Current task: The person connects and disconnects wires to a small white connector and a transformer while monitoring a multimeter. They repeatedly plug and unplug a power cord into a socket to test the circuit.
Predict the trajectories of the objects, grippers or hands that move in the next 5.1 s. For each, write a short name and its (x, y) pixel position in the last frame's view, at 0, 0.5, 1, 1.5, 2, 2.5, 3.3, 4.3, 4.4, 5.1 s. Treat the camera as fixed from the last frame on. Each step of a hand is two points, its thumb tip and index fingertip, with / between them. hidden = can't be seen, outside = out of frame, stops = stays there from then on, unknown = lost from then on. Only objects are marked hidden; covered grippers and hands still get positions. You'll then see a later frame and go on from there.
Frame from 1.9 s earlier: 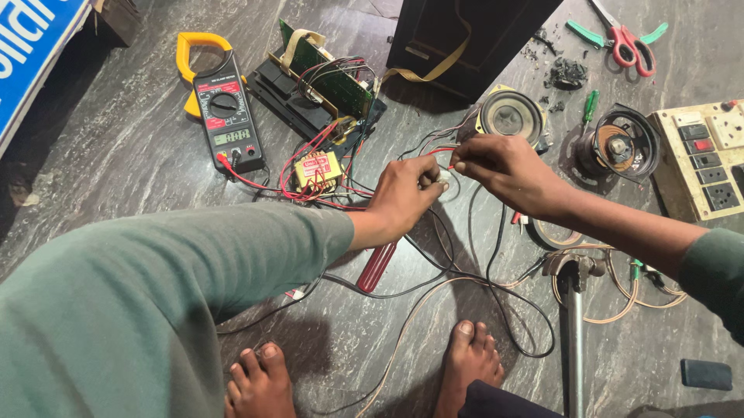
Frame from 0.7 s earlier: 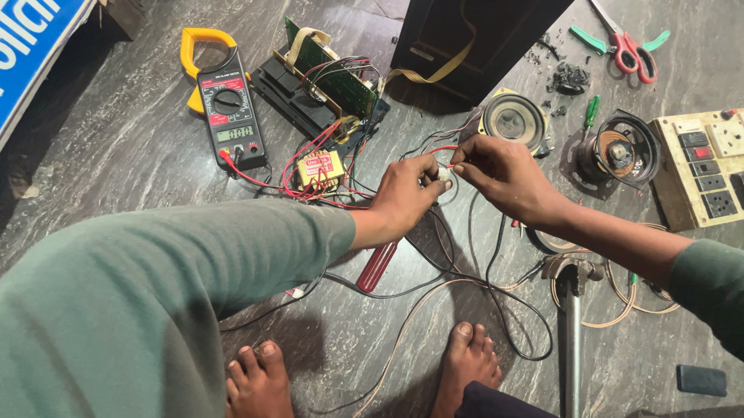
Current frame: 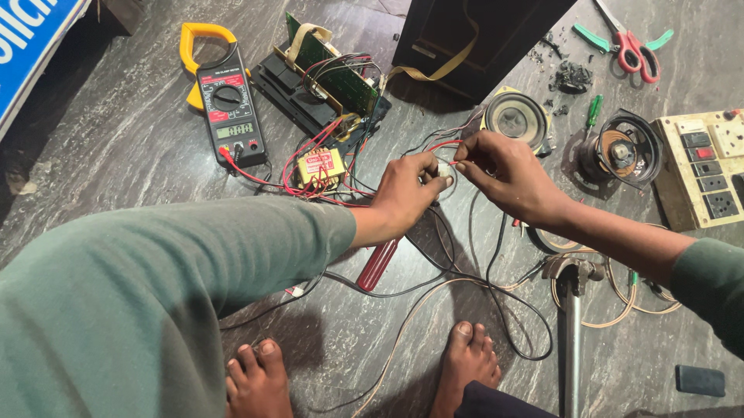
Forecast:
red multimeter lead wire: (439, 145) (440, 146) (441, 145) (436, 145) (439, 146) (438, 146) (439, 144) (439, 143) (439, 144) (454, 143)
left hand: (448, 181)/(438, 182) (452, 180)/(439, 179) (449, 181)/(437, 180) (448, 185)/(432, 182) (449, 182)/(435, 180) (449, 179)/(436, 177) (449, 173)/(437, 173) (448, 178)/(436, 177) (450, 173)/(438, 173) (436, 143)/(440, 134)
right hand: (460, 167)/(463, 160) (465, 169)/(457, 160) (459, 166)/(465, 161) (453, 169)/(457, 163) (455, 165)/(460, 160) (454, 167)/(457, 162) (456, 163)/(460, 157) (459, 165)/(452, 153) (461, 163)/(456, 152) (467, 146)/(467, 136)

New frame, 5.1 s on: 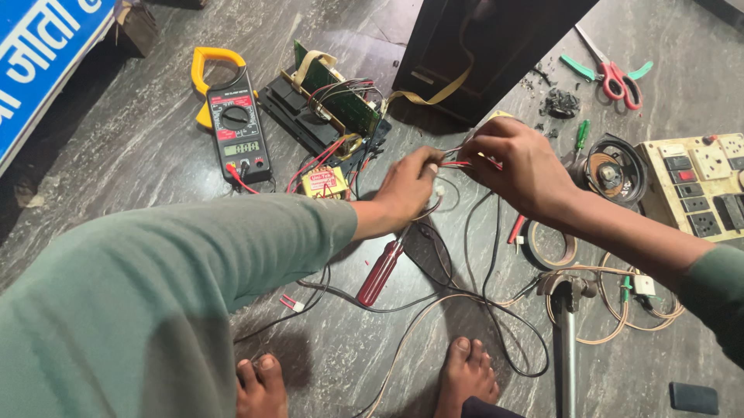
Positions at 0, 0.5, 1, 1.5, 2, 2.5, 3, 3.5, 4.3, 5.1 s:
red multimeter lead wire: (453, 164) (471, 204) (456, 224) (446, 232) (435, 237) (436, 242) (439, 240) (441, 254) (438, 241) (432, 236)
left hand: (436, 164)/(440, 155) (474, 145)/(478, 156) (465, 154)/(463, 167) (469, 152)/(461, 172) (460, 159)/(458, 172) (460, 158)/(454, 173) (467, 161)/(471, 176) (483, 183)/(493, 189) (478, 163)/(480, 178) (475, 153)/(484, 165)
right hand: (466, 167)/(466, 158) (483, 124)/(479, 125) (474, 143)/(474, 139) (476, 137)/(469, 149) (468, 156)/(464, 155) (466, 165)/(469, 151) (475, 163)/(477, 152) (499, 174)/(485, 170) (486, 164)/(484, 153) (490, 154)/(479, 150)

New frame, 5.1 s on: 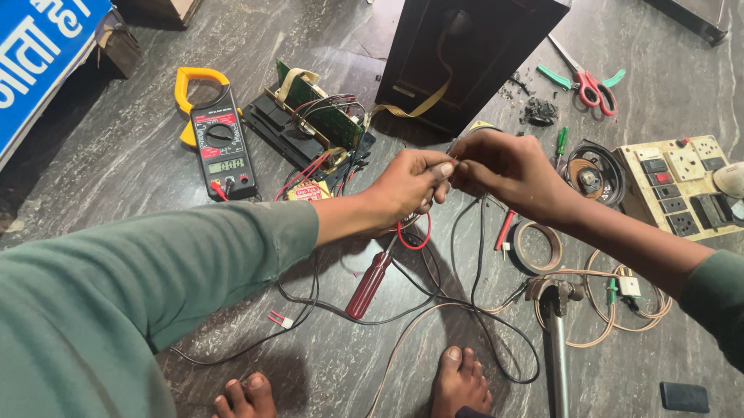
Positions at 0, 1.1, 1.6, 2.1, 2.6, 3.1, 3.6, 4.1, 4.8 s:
white connector with transformer wires: hidden hidden hidden hidden hidden hidden hidden (414, 161) (383, 159)
red multimeter lead wire: (414, 247) (413, 245) (415, 249) (417, 241) (435, 232) (468, 206) (479, 181) (457, 171) (384, 205)
left hand: (452, 165)/(462, 176) (455, 166)/(467, 172) (455, 169)/(464, 181) (452, 155)/(467, 165) (455, 152)/(469, 147) (423, 168)/(408, 146) (416, 223)/(417, 199) (423, 172)/(406, 180) (377, 159)/(366, 169)
right hand: (464, 166)/(454, 162) (480, 147)/(466, 153) (458, 172)/(459, 156) (479, 146)/(462, 158) (458, 168)/(442, 163) (517, 164)/(506, 167) (541, 109)/(531, 107) (476, 147)/(471, 141) (392, 146)/(379, 148)

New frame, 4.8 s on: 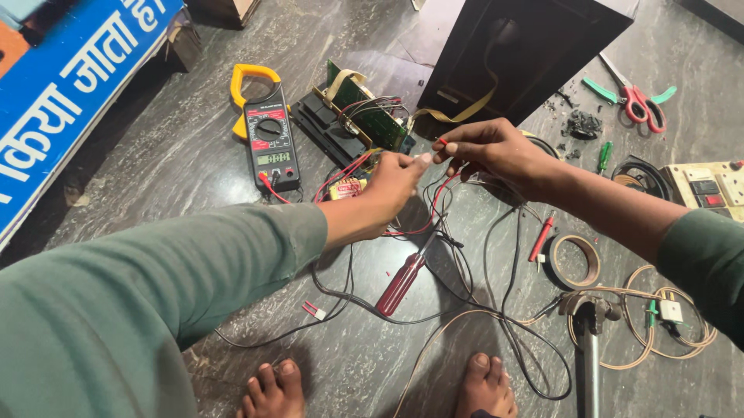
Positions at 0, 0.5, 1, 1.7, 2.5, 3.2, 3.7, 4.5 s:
white connector with transformer wires: (433, 159) (411, 156) (419, 155) (422, 154) stops
left hand: (428, 159)/(414, 168) (406, 155)/(411, 156) (415, 152)/(423, 154) (418, 154)/(424, 153) (428, 155)/(434, 155) (422, 151)/(431, 154) stops
right hand: (449, 146)/(434, 148) (444, 152)/(439, 156) (442, 152)/(436, 159) (443, 151)/(439, 159) (452, 151)/(455, 154) (443, 153)/(445, 158) stops

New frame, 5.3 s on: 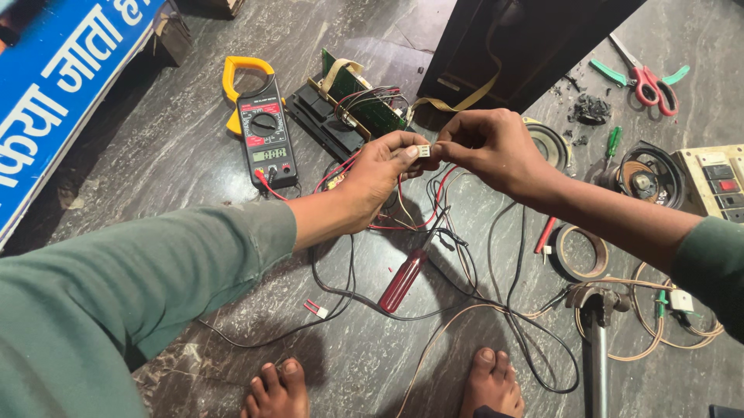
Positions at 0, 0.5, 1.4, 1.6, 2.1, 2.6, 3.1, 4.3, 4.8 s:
white connector with transformer wires: (423, 151) (425, 152) (429, 151) (432, 151) (442, 156) (482, 176) (494, 191) (508, 207) hidden
red multimeter lead wire: (438, 194) (440, 194) (442, 198) (441, 197) (444, 204) (502, 166) (521, 172) (552, 168) (554, 173)
left hand: (420, 148)/(427, 148) (421, 149)/(428, 149) (423, 148)/(433, 148) (426, 150)/(432, 148) (433, 153)/(439, 156) (475, 171)/(473, 167) (490, 186)/(491, 187) (504, 199)/(506, 196) (509, 204)/(506, 208)
right hand: (434, 148)/(440, 153) (441, 153)/(437, 152) (444, 149)/(441, 152) (447, 152)/(445, 154) (448, 171)/(441, 147) (492, 179)/(490, 171) (498, 194)/(506, 189) (513, 219)/(521, 208) (524, 219)/(524, 210)

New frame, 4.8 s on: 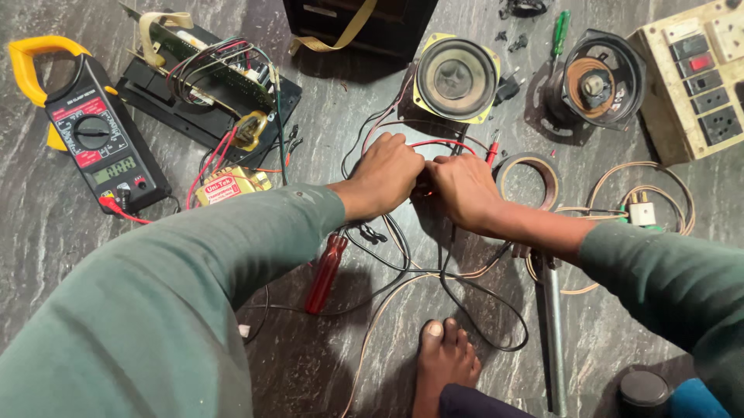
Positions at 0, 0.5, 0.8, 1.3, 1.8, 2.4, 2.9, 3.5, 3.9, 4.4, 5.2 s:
white connector with transformer wires: hidden hidden hidden (418, 183) (415, 182) (392, 172) (244, 194) (139, 228) (195, 354) (194, 339) (215, 308)
red multimeter lead wire: (439, 142) (441, 145) (444, 143) (441, 141) (264, 269) stops
left hand: (410, 176)/(409, 180) (402, 178)/(403, 180) (409, 177)/(406, 174) (403, 171)/(404, 172) (414, 179)/(407, 171) (388, 164)/(381, 177) (245, 218)/(254, 211) (134, 228)/(132, 221) (23, 257)/(22, 250) (177, 354)/(191, 332) (201, 366)/(206, 334)
right hand: (433, 189)/(431, 177) (425, 197)/(432, 187) (421, 190)/(429, 181) (420, 197)/(434, 184) (454, 201)/(450, 166) (390, 186)/(386, 167) (255, 223)/(256, 209) (148, 249)/(156, 237) (214, 368)/(186, 346) (203, 356)/(201, 330) (213, 362)/(192, 318)

